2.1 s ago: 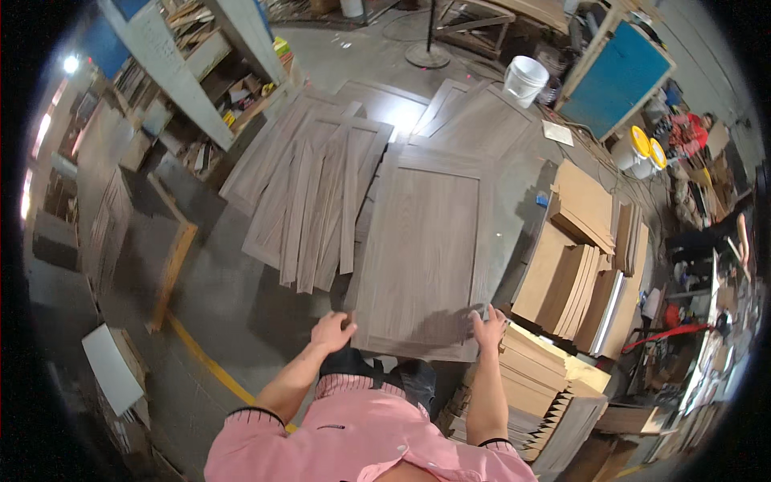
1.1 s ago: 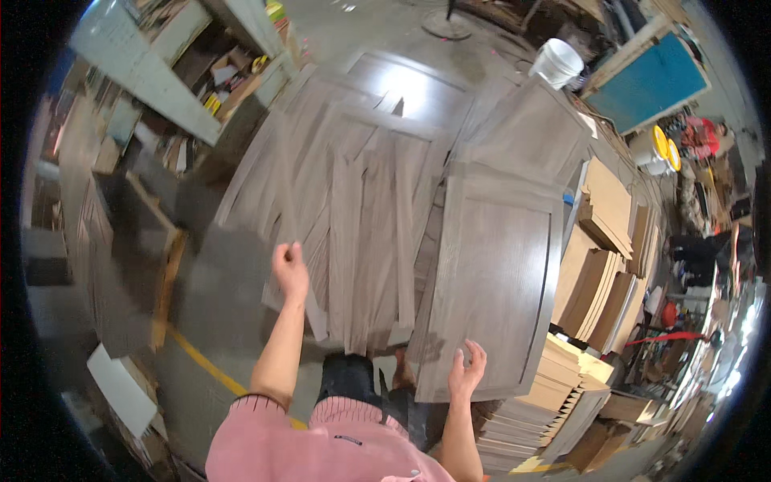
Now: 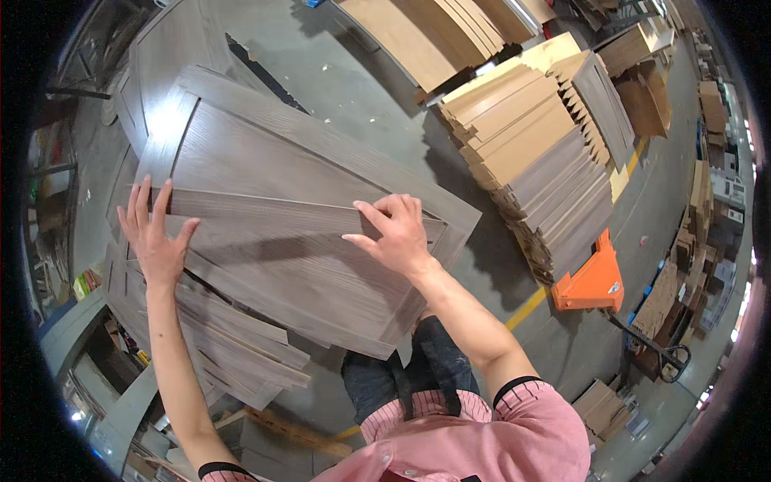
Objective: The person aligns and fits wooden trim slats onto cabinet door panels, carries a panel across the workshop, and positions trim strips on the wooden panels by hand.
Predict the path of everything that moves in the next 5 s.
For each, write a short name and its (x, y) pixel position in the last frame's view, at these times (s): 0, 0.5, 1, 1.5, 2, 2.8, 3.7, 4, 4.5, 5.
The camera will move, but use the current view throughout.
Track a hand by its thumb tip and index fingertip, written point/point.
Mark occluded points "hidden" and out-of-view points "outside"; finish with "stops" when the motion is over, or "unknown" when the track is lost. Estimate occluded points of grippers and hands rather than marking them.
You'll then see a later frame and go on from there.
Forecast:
grey wooden trim slat: (301, 217) (286, 213) (279, 186) (275, 176) (284, 180) stops
grey wooden trim slat: hidden hidden hidden hidden hidden (160, 330) (269, 251) (273, 268) (282, 264) (273, 261)
left hand: (194, 218)/(166, 179) (220, 201)/(189, 167) (236, 194)/(208, 160) (240, 183)/(204, 151) (242, 285)/(232, 275) (184, 339)/(195, 344) (224, 209)/(202, 183) (224, 207)/(201, 181) (211, 203)/(193, 180) (208, 208)/(188, 182)
right hand: (351, 239)/(359, 207) (360, 234)/(370, 203) (371, 224)/(377, 195) (380, 216)/(382, 193) (385, 261)/(385, 236) (300, 345)/(288, 323) (347, 314)/(354, 286) (331, 303)/(342, 282) (321, 305)/(331, 284) (327, 307)/(330, 290)

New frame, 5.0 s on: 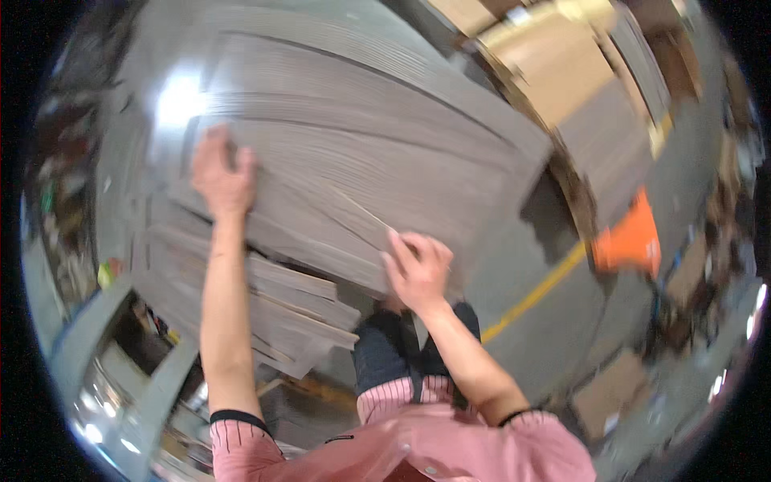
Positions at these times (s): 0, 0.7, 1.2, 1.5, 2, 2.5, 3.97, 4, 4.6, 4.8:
grey wooden trim slat: (349, 124) (349, 124) (349, 124) (349, 124) (349, 124) (349, 124) (349, 124) (349, 124) (349, 124) (342, 111)
grey wooden trim slat: (325, 202) (321, 194) (313, 197) (313, 197) (309, 190) (319, 193) (324, 153) (327, 158) (311, 196) (307, 184)
left hand: (246, 150)/(222, 123) (265, 142)/(233, 118) (270, 138)/(237, 110) (274, 136)/(237, 110) (273, 137)/(229, 108) (278, 139)/(229, 108) (405, 226)/(382, 196) (422, 243)/(400, 216) (392, 245)/(395, 241) (390, 247)/(388, 247)
right hand: (388, 255)/(393, 234) (450, 308)/(455, 275) (454, 316)/(454, 275) (447, 325)/(451, 279) (447, 331)/(452, 280) (441, 326)/(449, 273) (443, 281)/(447, 249) (443, 271)/(447, 243) (420, 234)/(413, 219) (442, 159)/(444, 119)

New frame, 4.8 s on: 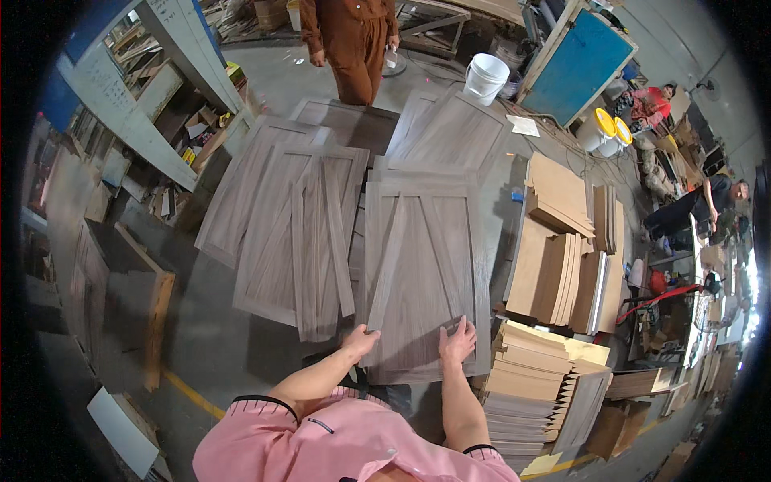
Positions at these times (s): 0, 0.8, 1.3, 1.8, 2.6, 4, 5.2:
grey wooden trim slat: (446, 271) (422, 278) (379, 281) (276, 240) hidden hidden hidden
grey wooden trim slat: (388, 268) (391, 277) (369, 279) (270, 241) hidden hidden hidden
left hand: (376, 332)/(370, 331) (387, 334)/(373, 330) (377, 340)/(361, 330) (285, 292)/(272, 286) (372, 362)/(359, 358) (388, 353)/(373, 348) (383, 354)/(364, 348)
right hand: (445, 329)/(464, 317) (424, 330)/(432, 326) (394, 331)/(396, 320) (404, 350)/(409, 344) (467, 361)/(481, 356) (491, 342)/(502, 336) (487, 339)/(499, 333)

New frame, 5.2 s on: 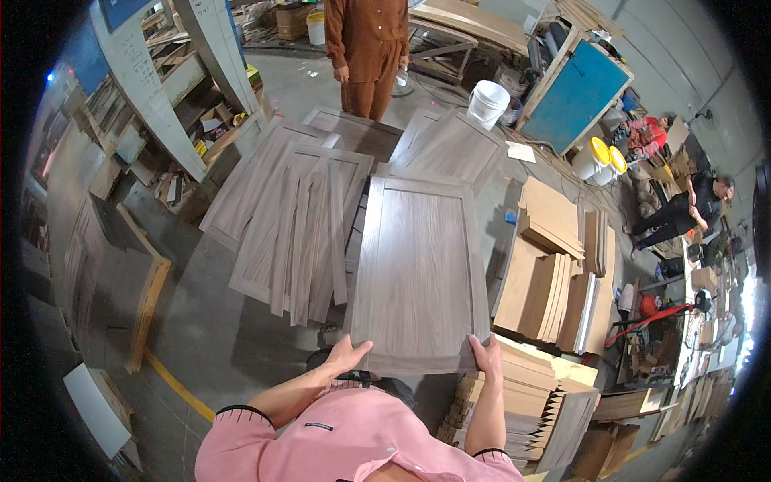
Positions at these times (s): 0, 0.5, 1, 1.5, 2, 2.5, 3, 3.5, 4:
grey wood-grain cabinet door panel: (419, 270) (419, 267) (419, 268) (419, 268) (405, 276) (394, 243) (126, 211) (71, 356) hidden
left hand: (371, 344)/(353, 340) (370, 341)/(353, 335) (368, 340)/(353, 334) (366, 339)/(351, 334) (362, 339)/(354, 336) (289, 366)/(284, 353) (126, 417)/(127, 404) (137, 469)/(141, 467) unknown
right hand: (473, 338)/(486, 335) (472, 334)/(486, 332) (470, 334)/(487, 331) (465, 337)/(483, 334) (470, 326)/(471, 333) (448, 325)/(453, 318) (212, 269)/(232, 251) (108, 314)/(118, 301) unknown

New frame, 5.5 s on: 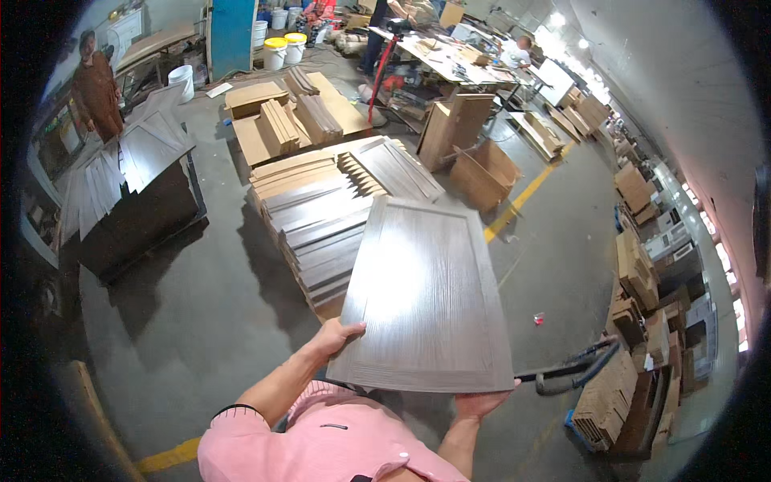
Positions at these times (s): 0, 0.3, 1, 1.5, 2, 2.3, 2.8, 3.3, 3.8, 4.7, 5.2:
grey wood-grain cabinet door panel: (425, 293) (410, 267) (429, 196) (405, 163) (398, 174) stops
left hand: (364, 324)/(366, 324) (374, 292)/(375, 293) (358, 269)/(366, 278) (367, 358)/(381, 366) (380, 360)/(390, 368) (366, 354)/(370, 361) (320, 364)/(324, 367) (283, 409)/(288, 409) (215, 374)/(221, 375) (128, 234)/(132, 239) (114, 194)/(113, 198)
right hand: (521, 383)/(495, 350) (468, 320)/(451, 310) (451, 216)/(447, 215) (423, 169)/(421, 171) (430, 236)/(428, 238) (438, 298)/(437, 302) (394, 257)/(391, 259) (271, 275)/(271, 272) (217, 271)/(219, 269) (182, 186)/(186, 185) (145, 171)/(147, 172)

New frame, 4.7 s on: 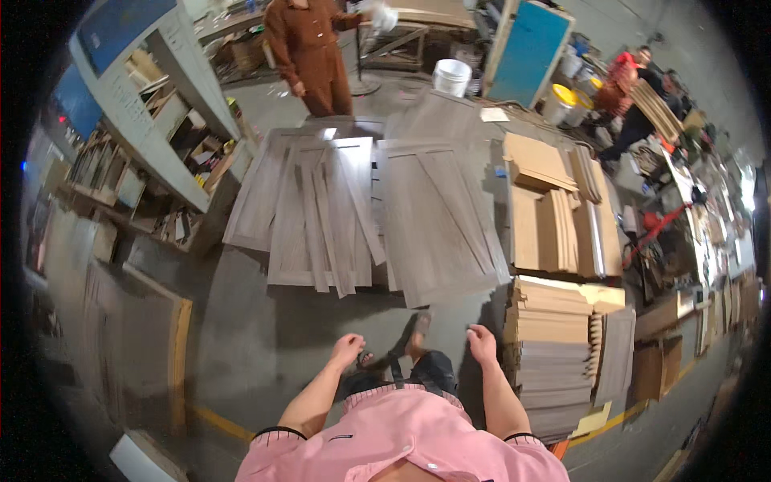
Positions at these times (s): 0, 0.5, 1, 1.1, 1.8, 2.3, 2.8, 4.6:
grey wooden trim slat: (360, 205) (360, 205) (357, 205) (355, 200) (422, 210) (421, 216) (420, 223) (421, 215)
left hand: (361, 336)/(362, 339) (355, 270)/(349, 269) (363, 211)/(347, 193) (363, 212)/(347, 197) (416, 192)/(417, 177) (420, 189)/(421, 171) stops
right hand: (469, 332)/(471, 327) (419, 266)/(419, 263) (404, 261)/(408, 257) (393, 250)/(401, 241) (412, 256)/(430, 245) (416, 248)/(431, 241) (414, 245)/(429, 241) (412, 272)/(428, 267)

